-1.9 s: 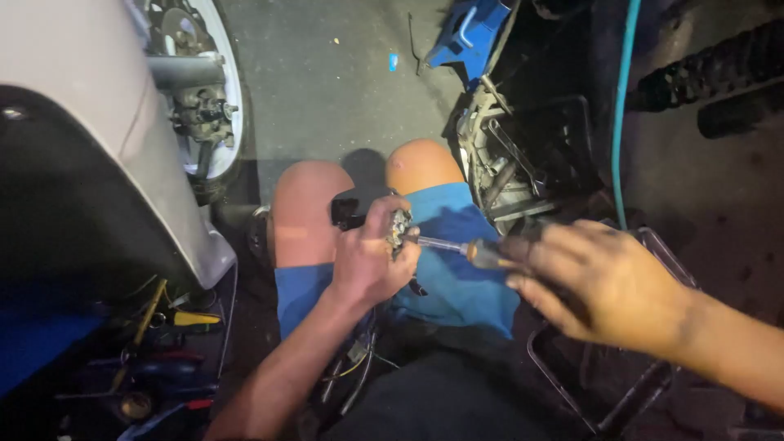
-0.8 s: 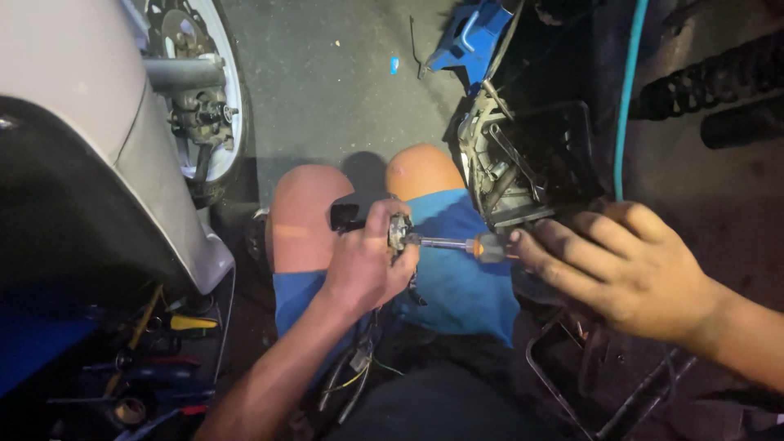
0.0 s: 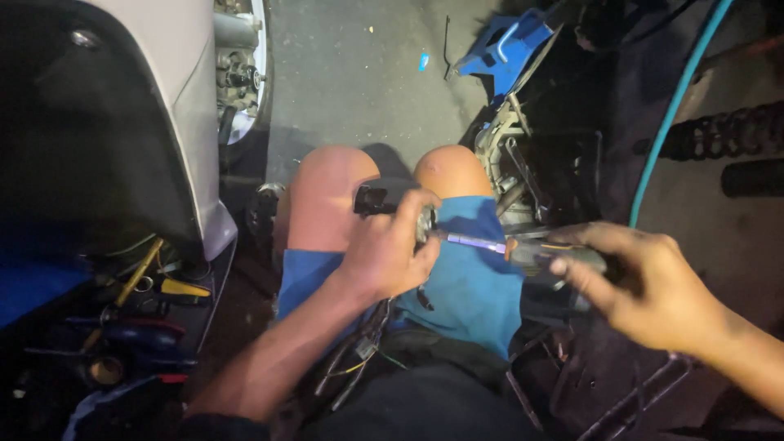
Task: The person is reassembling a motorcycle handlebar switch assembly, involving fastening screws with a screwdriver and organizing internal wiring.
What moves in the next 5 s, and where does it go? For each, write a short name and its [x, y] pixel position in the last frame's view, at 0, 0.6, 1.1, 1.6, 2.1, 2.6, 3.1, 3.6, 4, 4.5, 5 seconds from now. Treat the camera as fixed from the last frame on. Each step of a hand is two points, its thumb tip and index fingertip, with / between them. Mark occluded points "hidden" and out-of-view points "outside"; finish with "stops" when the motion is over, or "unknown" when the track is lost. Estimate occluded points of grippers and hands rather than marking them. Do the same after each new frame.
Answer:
grey and orange screwdriver: [519, 251] [530, 240] [534, 205] [543, 222] [479, 349] [517, 356] [501, 352] [498, 341] [497, 341] [497, 339] [491, 332]
black handlebar switch half with metal plate and wire harness: [423, 224] [426, 226] [420, 204] [405, 231] [377, 376] [394, 386] [389, 384] [388, 380] stops
left hand: [433, 238]/[430, 203] [438, 234]/[434, 194] [432, 222]/[403, 153] [418, 256]/[405, 198] [382, 416]/[362, 339] [402, 429]/[367, 368] [399, 424]/[369, 364] [401, 417]/[370, 362] [399, 419]/[364, 361] [401, 419]/[366, 357] [399, 417]/[365, 354]
right hand: [558, 269]/[550, 244] [569, 263]/[560, 237] [576, 232]/[568, 196] [591, 240]/[586, 204] [524, 357]/[509, 324] [550, 377]/[523, 330] [560, 371]/[524, 304] [544, 323]/[532, 297] [536, 312]/[533, 294] [538, 333]/[540, 297] [529, 295]/[527, 277]

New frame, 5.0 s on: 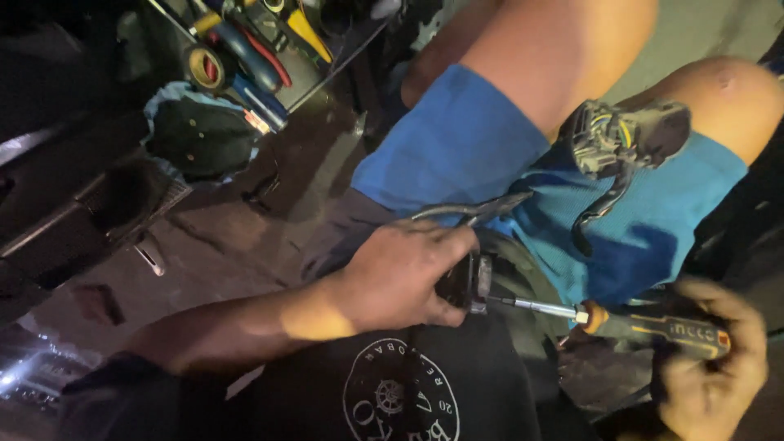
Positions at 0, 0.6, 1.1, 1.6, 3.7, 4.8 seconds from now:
black handlebar switch half with metal plate and wire harness: [469, 283] [467, 277] [470, 277] [468, 275] [472, 306] [484, 309]
left hand: [458, 323]/[465, 248] [458, 314]/[466, 245] [461, 312]/[471, 245] [460, 312]/[473, 245] [468, 327]/[509, 286] [477, 335]/[520, 287]
right hand: [702, 325]/[701, 302] [685, 337]/[682, 301] [688, 384]/[721, 312] [681, 373]/[715, 328] unknown

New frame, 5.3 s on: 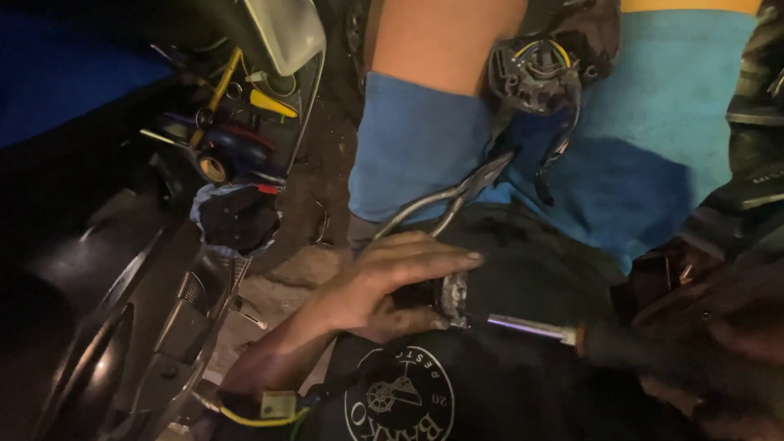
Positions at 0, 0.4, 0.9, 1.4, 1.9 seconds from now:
black handlebar switch half with metal plate and wire harness: [443, 299] [442, 284] [442, 286] [438, 287] [429, 285]
left hand: [450, 323]/[470, 260] [450, 310]/[449, 245] [451, 314]/[447, 249] [447, 315]/[447, 249] [438, 313]/[436, 250]

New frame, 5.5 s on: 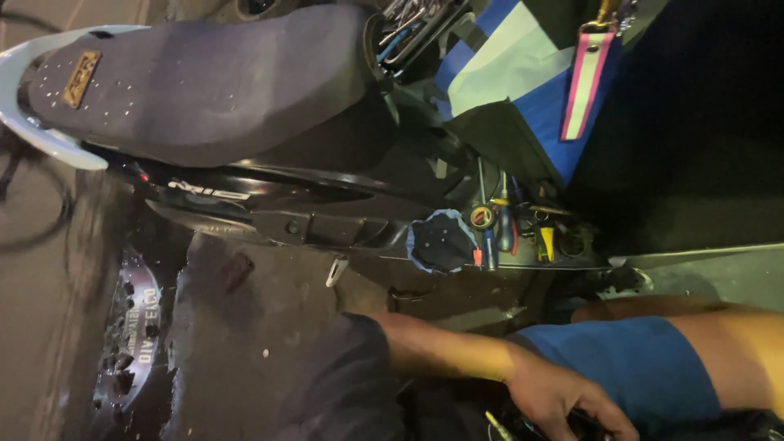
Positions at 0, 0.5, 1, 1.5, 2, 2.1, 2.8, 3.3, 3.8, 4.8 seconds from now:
black handlebar switch half with metal plate and wire harness: [581, 425] [580, 432] outside outside outside outside outside outside outside outside

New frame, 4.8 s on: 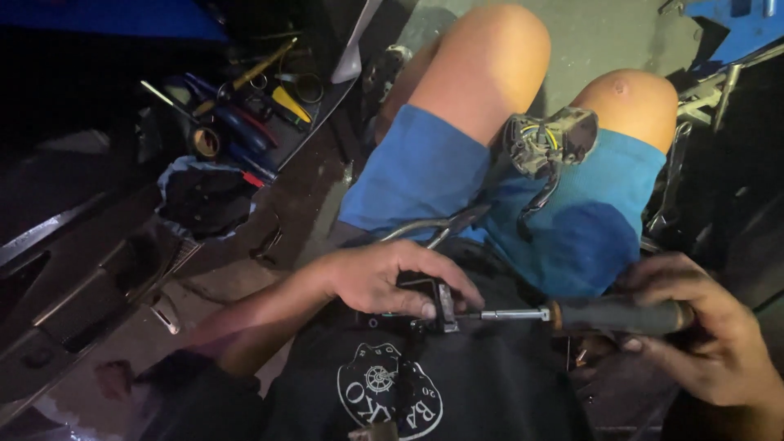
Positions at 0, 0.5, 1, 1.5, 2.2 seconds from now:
grey and orange screwdriver: [573, 316] [606, 330] [566, 323] [570, 318] [572, 287]
left hand: [435, 313]/[474, 295] [438, 322]/[465, 286] [438, 317]/[461, 281] stops
right hand: [631, 344]/[639, 289] [658, 352]/[660, 321] [610, 349]/[622, 323] [609, 347]/[619, 316] [632, 311]/[650, 257]

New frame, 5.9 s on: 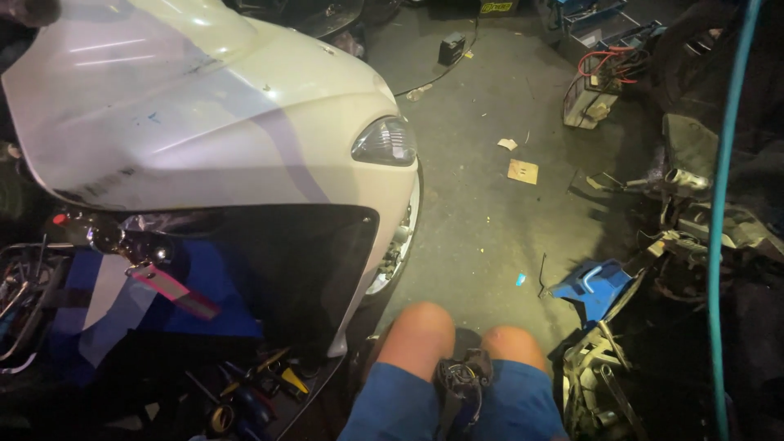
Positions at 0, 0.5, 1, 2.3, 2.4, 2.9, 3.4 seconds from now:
grey and orange screwdriver: hidden hidden [482, 433] [486, 419] [492, 415] [503, 407] [499, 409]
black handlebar switch half with metal plate and wire harness: hidden hidden outside outside [349, 435] [364, 425] [363, 414]

